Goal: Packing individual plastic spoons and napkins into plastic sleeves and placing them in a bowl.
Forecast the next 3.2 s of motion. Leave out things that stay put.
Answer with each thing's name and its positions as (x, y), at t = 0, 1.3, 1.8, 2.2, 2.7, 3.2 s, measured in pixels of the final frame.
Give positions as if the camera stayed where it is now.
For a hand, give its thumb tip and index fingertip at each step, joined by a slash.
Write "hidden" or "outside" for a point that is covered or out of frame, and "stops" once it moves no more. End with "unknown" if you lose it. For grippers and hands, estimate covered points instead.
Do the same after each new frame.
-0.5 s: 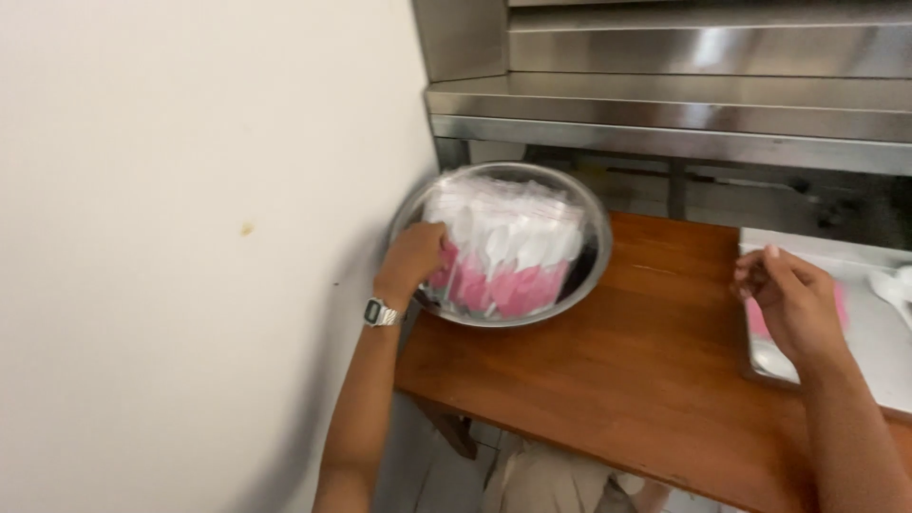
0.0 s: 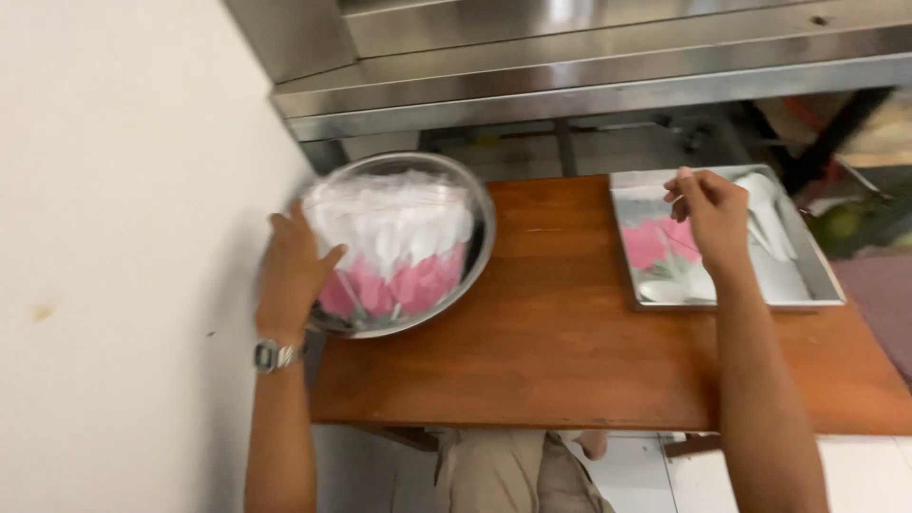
clear plastic sleeve with pink napkin: (644, 239) (653, 226) (537, 281) (533, 296) (540, 296) (542, 303)
white plastic spoon: hidden (759, 205) (759, 205) (755, 204) (754, 202) (618, 195)
left hand: (344, 249)/(292, 204) (555, 277)/(557, 274) (538, 240)/(546, 246) (556, 269)/(556, 265) (548, 265)/(557, 258) (556, 271)/(560, 268)
right hand: (683, 170)/(669, 192) (672, 202)/(675, 183) (589, 229)/(585, 222) (732, 226)/(734, 211) (742, 220)/(745, 202) (616, 206)/(659, 144)

